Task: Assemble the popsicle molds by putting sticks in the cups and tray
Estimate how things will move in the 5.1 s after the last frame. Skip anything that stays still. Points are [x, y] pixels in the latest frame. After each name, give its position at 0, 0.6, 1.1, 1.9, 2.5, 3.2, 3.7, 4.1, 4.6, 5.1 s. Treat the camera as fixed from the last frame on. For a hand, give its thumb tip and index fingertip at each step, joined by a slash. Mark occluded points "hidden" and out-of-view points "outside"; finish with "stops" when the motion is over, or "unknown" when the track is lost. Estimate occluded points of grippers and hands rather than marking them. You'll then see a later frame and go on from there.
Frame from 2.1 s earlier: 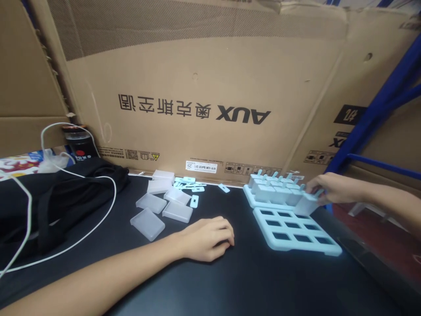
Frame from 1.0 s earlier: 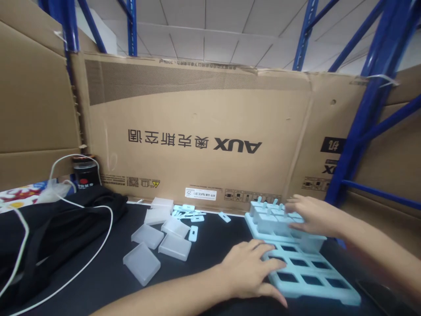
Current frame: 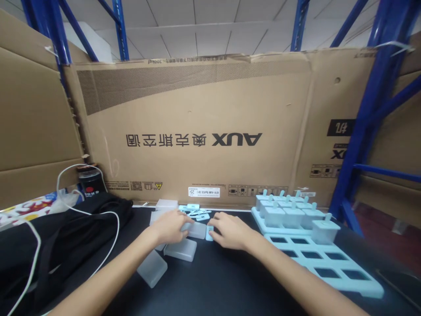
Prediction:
translucent popsicle cup: [195, 230] [216, 235] [211, 242] [207, 263] [220, 305] [227, 269] [233, 258] [296, 232] [299, 236] [300, 233]
blue slotted lid: [210, 233] [237, 228] [231, 235] [215, 258] [232, 305] [229, 254] [237, 246] [298, 221] [300, 227] [300, 222]
blue popsicle stick: hidden hidden hidden hidden hidden [226, 230] [242, 239] hidden hidden hidden
left hand: [188, 232]/[195, 223] [213, 245]/[218, 219] [217, 247]/[207, 245] [222, 269]/[229, 260] outside/[239, 291] [229, 270]/[224, 250] [232, 275]/[222, 248] [227, 275]/[229, 266] [226, 276]/[230, 272] [218, 261]/[213, 256]
right hand: [212, 232]/[212, 229] [240, 229]/[238, 225] [235, 231]/[232, 219] [221, 255]/[218, 245] [198, 225]/[193, 221] [232, 239]/[227, 233] [249, 253]/[239, 242] [308, 224]/[297, 219] [313, 222]/[299, 225] [295, 216]/[292, 219]

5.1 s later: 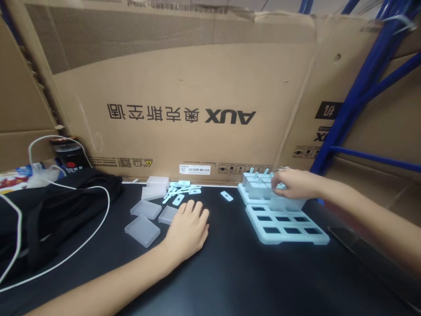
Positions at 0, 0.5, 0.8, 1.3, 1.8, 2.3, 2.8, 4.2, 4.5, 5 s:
translucent popsicle cup: [169, 216] [211, 216] [209, 223] [207, 214] [208, 230] [212, 243] [213, 244] [215, 219] [230, 212] [264, 201]
blue slotted lid: [226, 196] [225, 197] [228, 204] [217, 208] [215, 228] [220, 243] [221, 243] [219, 212] [239, 201] [265, 191]
blue popsicle stick: hidden hidden hidden hidden hidden hidden hidden [227, 209] [245, 196] hidden
left hand: [207, 224]/[203, 220] [218, 239]/[212, 235] [213, 231]/[212, 213] [211, 224]/[210, 201] [221, 242]/[219, 218] [222, 258]/[221, 232] [223, 261]/[223, 232] [213, 225]/[215, 201] [216, 227]/[217, 203] [138, 228]/[163, 216]
right hand: [277, 188]/[274, 190] [230, 202]/[231, 201] [233, 206]/[231, 206] [218, 207]/[221, 217] [217, 226]/[223, 236] [206, 196]/[202, 194] [189, 191]/[187, 189] [219, 218]/[218, 207] [244, 208]/[235, 202] [271, 197]/[263, 191]

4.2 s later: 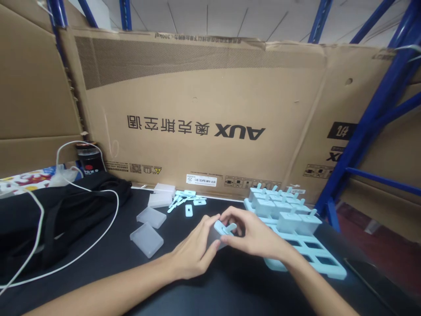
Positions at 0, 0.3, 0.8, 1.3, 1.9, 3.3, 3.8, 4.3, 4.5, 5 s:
translucent popsicle cup: [218, 237] [235, 232] [270, 221] stops
blue slotted lid: [223, 229] [244, 220] [272, 211] [267, 214] stops
blue popsicle stick: [231, 227] [250, 215] hidden hidden [272, 209] stops
translucent popsicle cup: [147, 240] [147, 240] [150, 243] [176, 237] [224, 218] [209, 239] [194, 223] [202, 228] [203, 227] [205, 230]
blue slotted lid: [189, 211] [189, 211] [189, 211] [189, 211] [189, 211] [204, 253] [196, 212] [203, 219] [204, 217] [206, 221]
left hand: [216, 243]/[219, 217] [219, 245]/[222, 219] [143, 238]/[167, 228] [174, 252]/[189, 227] [202, 217]/[198, 207] [207, 258]/[211, 232] [202, 218]/[197, 208] [205, 230]/[201, 217] [204, 230]/[201, 213] [206, 233]/[203, 222]
right hand: [222, 236]/[222, 224] [249, 228]/[240, 221] [278, 217]/[269, 210] [276, 222]/[265, 211] [223, 229]/[225, 227] [216, 253]/[200, 224] [210, 211]/[209, 213] [201, 206]/[199, 202] [204, 204]/[201, 199] [204, 201]/[197, 197]

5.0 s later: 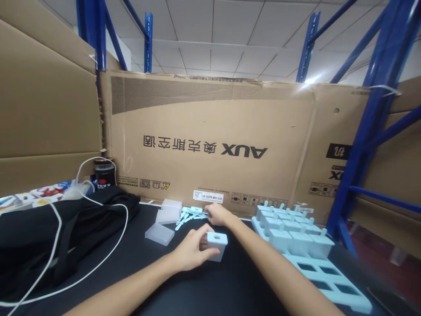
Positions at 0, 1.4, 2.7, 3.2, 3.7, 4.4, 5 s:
translucent popsicle cup: [216, 248] [294, 246] [334, 262] stops
blue slotted lid: [217, 238] [295, 231] [336, 253] stops
blue popsicle stick: [206, 214] [299, 223] [339, 245] stops
translucent popsicle cup: [160, 234] [160, 234] [164, 236] [186, 241] [226, 228] [226, 237] [225, 235]
blue slotted lid: hidden [211, 234] [209, 231] [214, 238] [226, 248] [225, 251] [220, 244]
left hand: [218, 251]/[214, 240] [216, 249]/[214, 242] [171, 241]/[174, 227] [175, 248]/[192, 235] [222, 242]/[219, 223] [224, 259]/[224, 235] [216, 241]/[215, 222]
right hand: [211, 218]/[205, 214] [305, 238]/[292, 232] unknown

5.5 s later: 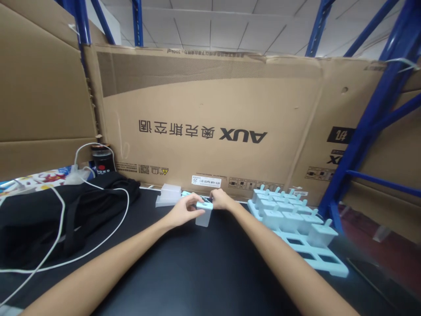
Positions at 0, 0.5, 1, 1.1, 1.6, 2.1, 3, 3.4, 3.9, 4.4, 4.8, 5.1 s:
translucent popsicle cup: [203, 216] [207, 218] [224, 215] [255, 217] [296, 232] stops
blue slotted lid: [205, 205] [208, 207] [225, 205] [257, 205] [298, 223] stops
blue popsicle stick: [208, 198] [212, 194] [228, 198] [243, 202] [303, 218] stops
translucent popsicle cup: [171, 190] [171, 190] [171, 190] [171, 190] [171, 190] [171, 190] [170, 193] [198, 207] [201, 212] [202, 219] [202, 234] [202, 236]
blue slotted lid: hidden hidden hidden hidden hidden hidden [208, 204] [219, 202] [208, 206] [208, 220] [208, 232] [207, 235]
left hand: [203, 212]/[201, 204] [207, 216]/[203, 205] [208, 222]/[207, 206] [208, 220]/[207, 215] [205, 225]/[207, 225] [200, 217]/[201, 216] [174, 200]/[172, 189] [198, 216]/[201, 197] [207, 218]/[207, 199] [208, 230]/[215, 211] [211, 242]/[212, 229] [209, 247]/[211, 232]
right hand: [213, 208]/[211, 202] [212, 205]/[209, 202] [234, 210]/[228, 204] [268, 211]/[259, 205] [311, 227]/[299, 223] [318, 218]/[298, 220] [211, 207]/[212, 205] [222, 203]/[223, 205] [211, 208]/[216, 209] [208, 217]/[214, 217] [211, 199]/[210, 205] [194, 205]/[191, 198]

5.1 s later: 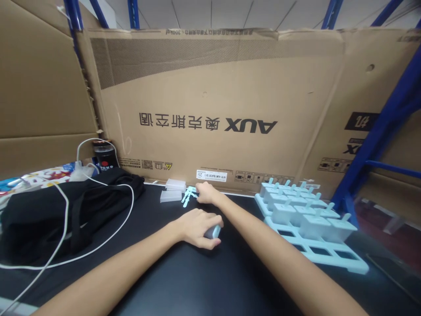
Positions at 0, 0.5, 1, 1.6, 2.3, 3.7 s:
translucent popsicle cup: [210, 232] [216, 214] [220, 216] [291, 223] [288, 226] [288, 226]
blue slotted lid: [216, 232] [218, 203] [220, 205] [292, 212] [290, 217] [290, 216]
blue popsicle stick: [195, 194] [222, 179] [222, 199] [297, 207] [296, 212] [294, 209]
translucent popsicle cup: [171, 197] [171, 197] [171, 197] [171, 197] [172, 194] [216, 212]
left hand: [218, 243]/[220, 228] [213, 216]/[216, 200] [218, 223]/[216, 201] [215, 218]/[217, 217] [180, 188]/[175, 180] [218, 216]/[212, 199]
right hand: [200, 200]/[197, 193] [223, 184]/[221, 181] [226, 209]/[220, 201] [299, 217]/[291, 210] [297, 224]/[290, 216] [222, 200]/[223, 200]

